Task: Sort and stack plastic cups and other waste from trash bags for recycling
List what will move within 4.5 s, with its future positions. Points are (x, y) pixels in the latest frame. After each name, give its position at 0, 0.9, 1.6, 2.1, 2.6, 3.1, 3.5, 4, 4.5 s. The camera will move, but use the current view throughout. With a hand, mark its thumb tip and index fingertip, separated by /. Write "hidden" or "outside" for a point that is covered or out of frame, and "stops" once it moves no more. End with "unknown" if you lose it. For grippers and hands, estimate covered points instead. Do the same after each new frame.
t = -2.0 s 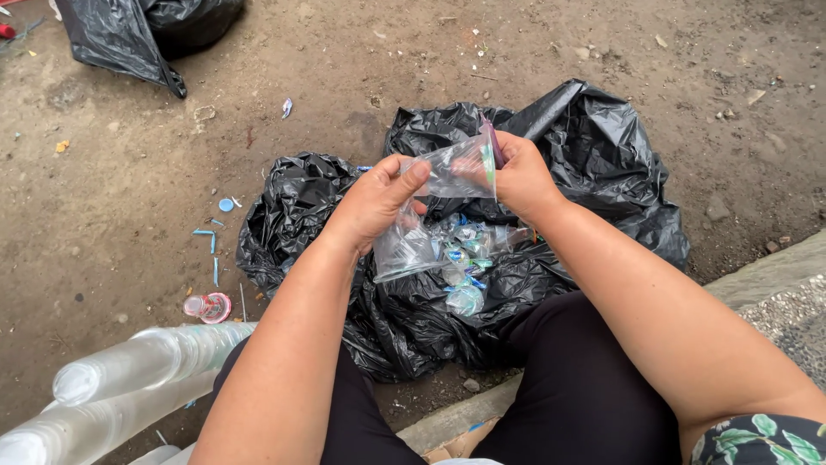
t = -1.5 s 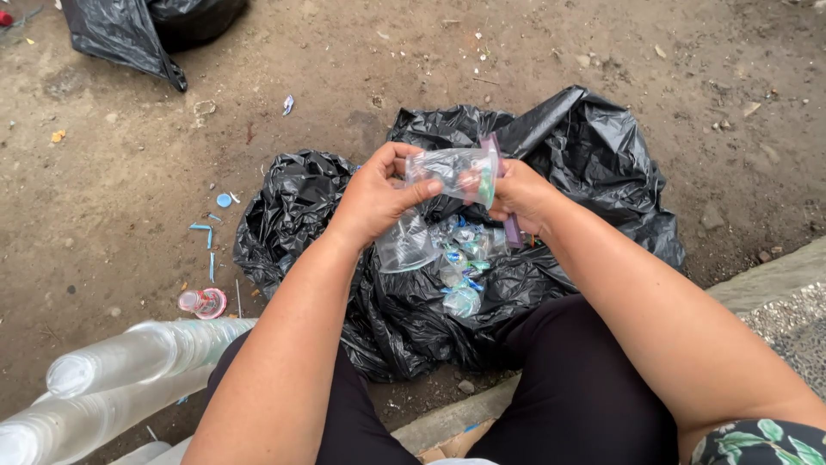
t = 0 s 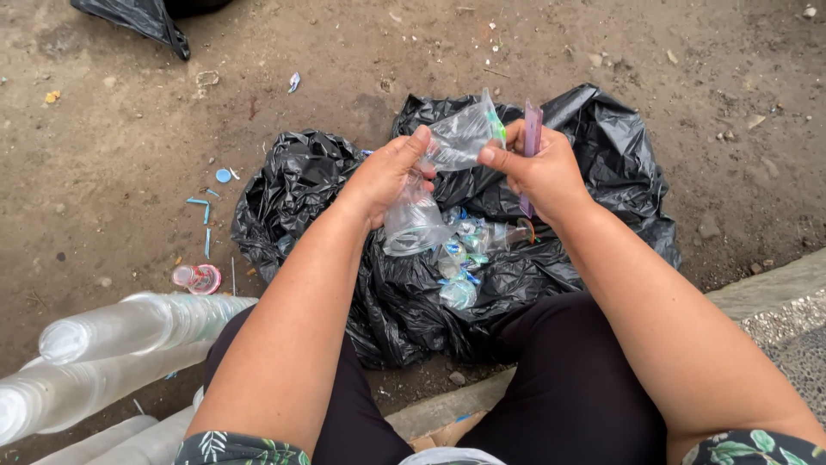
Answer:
purple plastic cutter: (530, 158) (502, 147) (502, 147) (474, 153) (470, 177) (436, 181) (447, 175) (434, 155) (448, 158)
clear cup with green lid remnant: (462, 137) (459, 158) (447, 166) (434, 164) (407, 141) (413, 152) (420, 157) (418, 142) (418, 126)
plain clear plastic cup: (414, 222) (416, 157) (411, 147) (388, 152) (353, 137) (359, 123) (367, 121) (394, 131) (393, 110)
left hand: (427, 128)/(430, 151) (390, 128)/(375, 127) (393, 111)/(409, 131) (422, 132)/(403, 151) (377, 101)/(388, 121) (386, 108)/(382, 123) (403, 113)/(389, 121) (443, 135)/(428, 142) (420, 122)/(398, 112)
right hand: (484, 154)/(498, 149) (451, 171)/(468, 129) (475, 142)/(474, 120) (463, 127)/(448, 123) (466, 183)/(458, 150) (447, 186)/(436, 169) (448, 180)/(443, 177) (426, 170)/(421, 167) (447, 163)/(441, 160)

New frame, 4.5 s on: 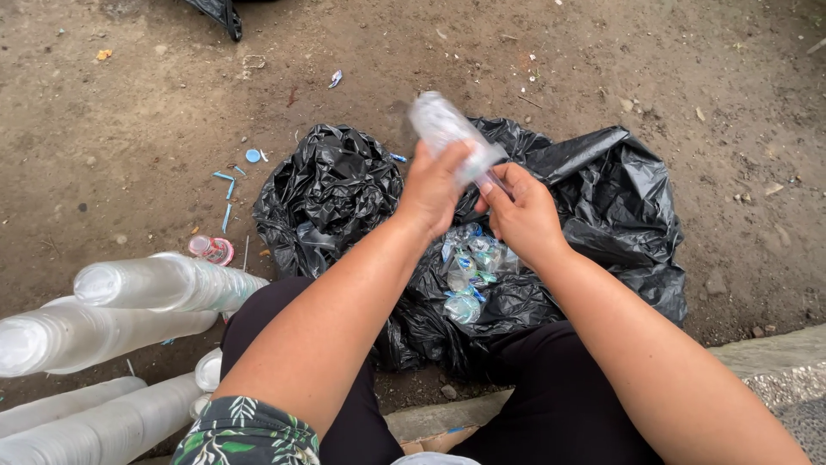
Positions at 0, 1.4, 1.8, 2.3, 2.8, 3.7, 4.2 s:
purple plastic cutter: (490, 181) (492, 183) (483, 171) (473, 180) (483, 182) (468, 191) (464, 193)
clear cup with green lid remnant: (466, 146) (468, 152) (463, 145) (440, 149) (452, 155) (447, 143) (434, 135)
plain clear plastic cup: (445, 127) (445, 134) (439, 126) (415, 131) (427, 140) (424, 126) (407, 117)
left hand: (471, 142)/(448, 130) (490, 143)/(450, 123) (464, 115)/(428, 111) (435, 109)/(392, 113) (436, 113)/(408, 124) (420, 112)/(431, 105) (407, 98)/(418, 97)
right hand: (489, 186)/(483, 182) (479, 179)/(474, 188) (481, 171)/(473, 171) (477, 188)/(475, 181) (481, 188)/(476, 165) (475, 199)/(468, 178) (479, 203)/(464, 180)

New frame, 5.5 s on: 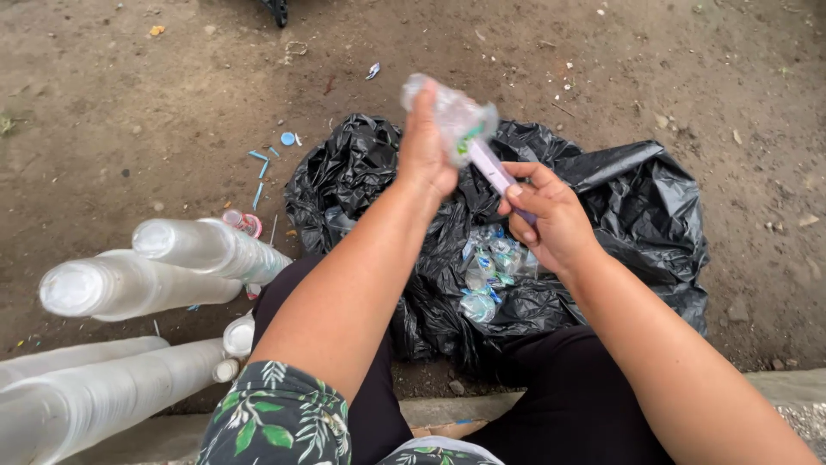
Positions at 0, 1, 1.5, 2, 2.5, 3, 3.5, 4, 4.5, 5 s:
purple plastic cutter: (497, 174) (497, 185) (489, 169) (485, 170) (482, 169) (481, 169) (487, 166) (526, 157) (561, 193) (489, 255)
clear cup with green lid remnant: (458, 124) (479, 141) (111, 225) (181, 221) (197, 216) (213, 224) (201, 227) (232, 227) stops
plain clear plastic cup: (436, 106) (451, 134) (65, 227) (161, 216) (178, 211) (197, 220) (180, 221) (208, 226) stops
left hand: (429, 89)/(442, 88) (460, 119)/(450, 139) (130, 207)/outside (209, 213)/(111, 204) (224, 212)/(144, 208) (240, 221)/(166, 220) (244, 221)/(134, 229) (260, 201)/(198, 178) (528, 216)/(523, 187) (484, 214)/(475, 194)
right hand: (515, 191)/(505, 169) (506, 192)/(501, 171) (518, 191)/(508, 168) (515, 192)/(507, 170) (515, 193)/(505, 171) (512, 191)/(504, 168) (519, 191)/(510, 167) (548, 181)/(543, 163) (575, 206)/(572, 200) (477, 275)/(492, 273)

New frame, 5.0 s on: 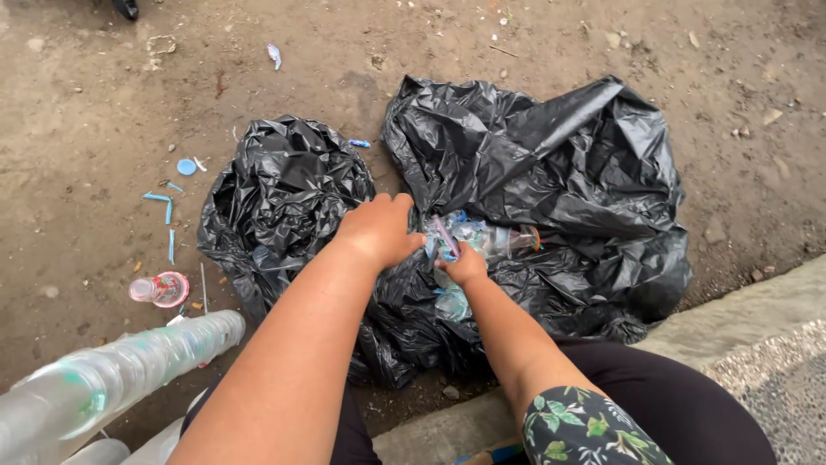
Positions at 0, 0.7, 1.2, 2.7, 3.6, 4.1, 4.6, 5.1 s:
purple plastic cutter: (445, 238) (487, 134) (530, 162) (536, 124) (485, 189) (494, 219) (481, 221) (485, 227)
clear Prima water cup: (445, 243) (460, 198) (483, 189) (442, 181) (428, 181) (432, 190) (428, 198) (431, 198)
blue Prima film lid: hidden hidden (511, 182) (452, 178) (439, 176) (442, 184) (437, 194) (438, 195)
left hand: (417, 234)/(404, 205) (444, 237)/(410, 201) (456, 186)/(460, 169) (460, 226)/(446, 144) (440, 197)/(439, 138) (434, 200)/(449, 150) (425, 218)/(444, 164) (432, 212)/(446, 161)
right hand: (437, 264)/(453, 255) (473, 178)/(479, 176) (490, 218)/(527, 149) (545, 157)/(513, 159) (509, 206)/(484, 206) (499, 230)/(492, 234) (486, 234)/(474, 230) (481, 229)/(471, 227)

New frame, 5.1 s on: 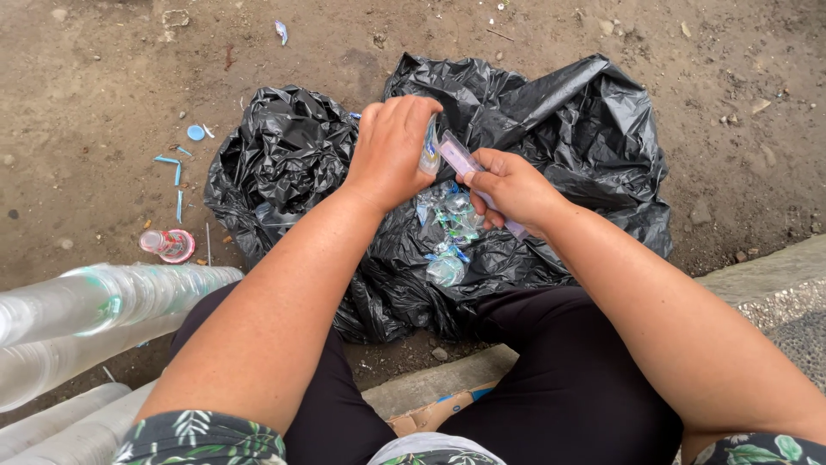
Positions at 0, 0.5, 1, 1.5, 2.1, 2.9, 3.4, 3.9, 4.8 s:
purple plastic cutter: (474, 177) (469, 159) (467, 164) (481, 146) (473, 141) (537, 121) (622, 115) (516, 174) hidden
clear Prima water cup: (425, 146) (425, 144) (409, 171) (414, 182) (420, 197) (463, 172) (470, 192) (410, 158) (413, 170)
blue Prima film lid: (431, 143) (434, 142) (427, 163) (437, 176) (449, 187) (491, 141) (570, 142) (510, 227) hidden
left hand: (426, 162)/(438, 109) (446, 176)/(428, 113) (424, 199)/(434, 151) (432, 206)/(440, 163) (445, 203)/(467, 184) (470, 188)/(480, 154) (476, 186)/(476, 153) (393, 99)/(425, 127) (405, 154)/(412, 153)
right hand: (469, 178)/(461, 177) (472, 169)/(462, 168) (481, 178)/(471, 178) (459, 189)/(460, 166) (449, 178)/(447, 170) (505, 120)/(502, 123) (584, 137)/(581, 133) (525, 201)/(528, 202) (459, 257)/(464, 262)

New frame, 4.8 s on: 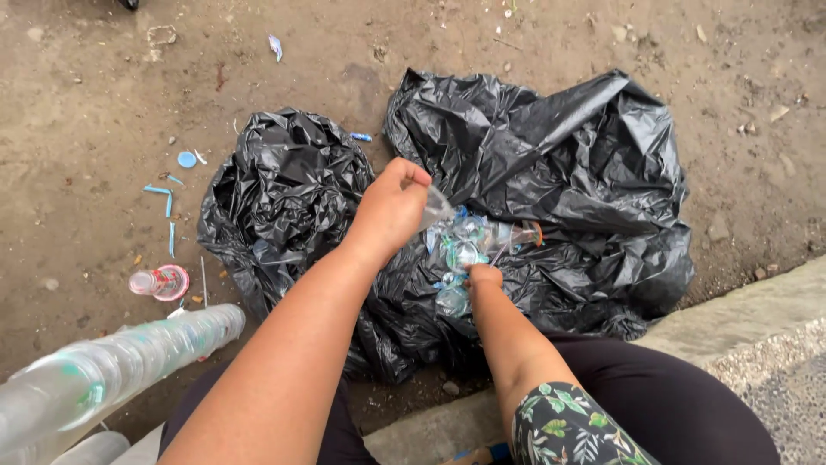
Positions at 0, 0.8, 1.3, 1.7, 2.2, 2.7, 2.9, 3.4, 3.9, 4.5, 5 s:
purple plastic cutter: hidden (555, 132) (541, 114) (521, 126) (503, 126) (550, 164) (540, 177) (561, 126) (550, 166) (565, 153) (570, 122)
clear Prima water cup: (430, 207) (456, 220) (473, 231) (466, 225) (471, 235) (427, 225) (449, 231) (432, 226) (450, 230) (436, 203) (421, 244)
clear cup with blue-green lid remnant: (465, 262) (494, 169) (495, 168) (482, 161) (476, 155) (512, 179) (517, 192) (498, 171) (500, 166) (479, 151) (482, 175)
left hand: (422, 191)/(429, 186) (477, 187)/(457, 196) (476, 189)/(458, 202) (455, 178)/(448, 198) (470, 191)/(456, 201) (468, 192)/(445, 143) (486, 214)/(484, 159) (457, 193)/(453, 177) (487, 211)/(464, 150) (463, 170)/(450, 134) (458, 172)/(457, 198)
right hand: (468, 268)/(473, 272) (495, 177)/(511, 155) (497, 157)/(519, 161) (483, 165)/(504, 154) (476, 159)/(511, 142) (508, 174)/(518, 169) (501, 191)/(512, 187) (503, 158)/(535, 159) (508, 171)/(521, 160) (528, 140)/(524, 147) (500, 162)/(536, 144)

